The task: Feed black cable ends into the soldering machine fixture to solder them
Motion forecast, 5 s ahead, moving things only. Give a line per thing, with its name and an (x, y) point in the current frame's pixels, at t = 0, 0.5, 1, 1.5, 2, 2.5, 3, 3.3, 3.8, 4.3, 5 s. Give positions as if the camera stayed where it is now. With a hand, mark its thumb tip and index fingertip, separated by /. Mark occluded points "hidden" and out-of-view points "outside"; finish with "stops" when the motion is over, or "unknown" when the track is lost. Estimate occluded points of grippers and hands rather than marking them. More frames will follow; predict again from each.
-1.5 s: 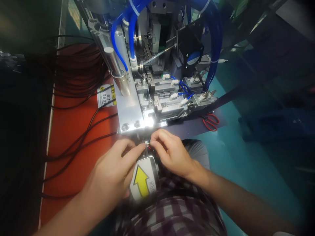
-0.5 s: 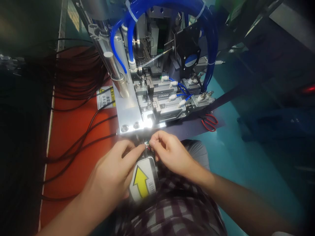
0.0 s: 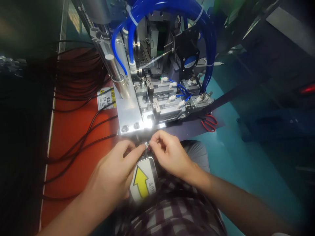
black cable with stripped wire ends: (146, 146) (146, 146) (146, 147) (147, 147) (146, 146) (146, 147) (145, 148) (144, 150) (145, 156) (144, 156) (142, 160)
left hand: (130, 159)/(144, 147) (130, 159)/(144, 147) (130, 159)/(144, 147) (132, 157)/(144, 148) (131, 158)/(144, 147) (133, 156)/(143, 149) (135, 157)/(140, 152) (136, 158)/(134, 149) (146, 154)/(143, 157) (144, 157)/(140, 163) (141, 157)/(137, 165)
right hand: (151, 142)/(153, 147) (152, 143)/(153, 147) (151, 143)/(153, 148) (149, 144)/(153, 148) (150, 145)/(153, 148) (150, 144)/(152, 147) (149, 148)/(151, 150) (149, 148)/(152, 151) (148, 154)/(151, 160) (148, 153)/(149, 157) (147, 161)/(149, 164)

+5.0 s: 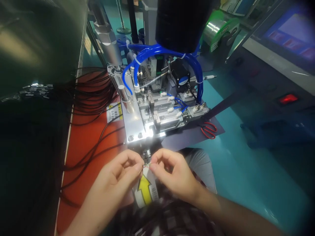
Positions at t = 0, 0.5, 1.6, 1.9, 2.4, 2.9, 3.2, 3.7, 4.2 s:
left hand: (145, 162)/(141, 170) (148, 164)/(142, 174) (148, 167)/(144, 172) (148, 167)/(145, 171) (150, 169)/(146, 174) (148, 168)/(147, 173) (148, 168)/(146, 174) (149, 168)/(147, 173) (150, 168)/(147, 175)
right hand: (150, 166)/(152, 169) (151, 168)/(151, 172) (153, 170)/(153, 175) (149, 166)/(153, 169) (149, 169)/(152, 173) (148, 175)/(150, 173) (148, 173)/(151, 173) (157, 171)/(151, 178) (151, 169)/(152, 170)

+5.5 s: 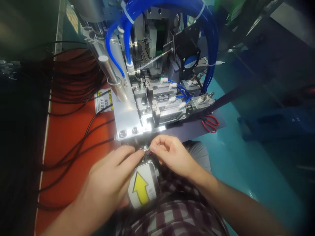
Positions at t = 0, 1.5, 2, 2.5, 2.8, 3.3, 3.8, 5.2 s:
right hand: (149, 147)/(153, 152) (153, 146)/(153, 153) (150, 147)/(153, 152) (151, 143)/(150, 147) (150, 144)/(149, 149) (151, 145)/(150, 149) stops

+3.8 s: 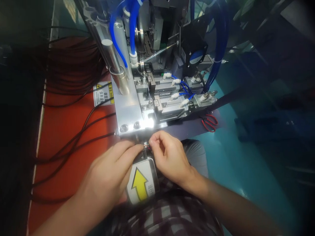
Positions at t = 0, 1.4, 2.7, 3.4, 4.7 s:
black cable with stripped wire ends: (146, 146) (145, 145) (144, 145) (142, 147) (106, 156)
left hand: (128, 163)/(140, 149) (129, 158)/(141, 149) (125, 157)/(141, 146) (126, 157)/(138, 149) (81, 179)/(96, 164)
right hand: (153, 142)/(152, 147) (151, 140)/(151, 146) (148, 140)/(152, 148) stops

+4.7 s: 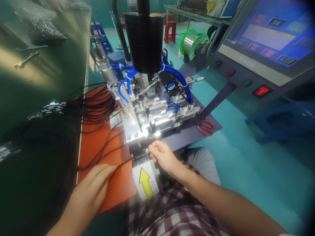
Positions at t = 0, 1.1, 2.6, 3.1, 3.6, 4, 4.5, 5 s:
black cable with stripped wire ends: (121, 164) (121, 162) (108, 151) (102, 162) stops
black cable with stripped wire ends: hidden hidden hidden outside (132, 186) (148, 156) (147, 156) (148, 159)
left hand: (106, 178)/(115, 168) (103, 176)/(115, 167) (117, 172)/(113, 163) outside unknown
right hand: (147, 146)/(153, 152) (163, 152)/(169, 162) unknown

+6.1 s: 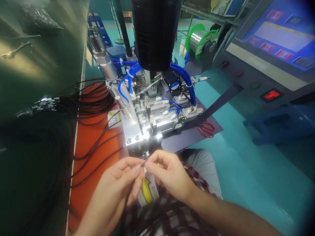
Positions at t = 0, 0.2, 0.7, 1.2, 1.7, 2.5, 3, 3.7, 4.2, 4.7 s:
black cable with stripped wire ends: (143, 165) (141, 164) (142, 166) (143, 166) (143, 166) (152, 182) (150, 172) (149, 173) (147, 168) (146, 169)
left hand: (145, 165)/(142, 168) (145, 164)/(143, 165) (146, 166)/(141, 167) (147, 167)/(143, 169) (147, 166)/(143, 167) (156, 183)/(152, 186) (153, 174)/(147, 182) (151, 173)/(146, 180) (148, 169)/(144, 175) (148, 169)/(143, 174)
right hand: (144, 167)/(150, 171) (144, 165)/(149, 170) (148, 168)/(148, 171) (148, 163)/(145, 166) (150, 164)/(150, 168) (152, 176)/(153, 181) (154, 162)/(151, 166) (159, 169)/(153, 176) (156, 166)/(153, 168) (155, 167)/(148, 171)

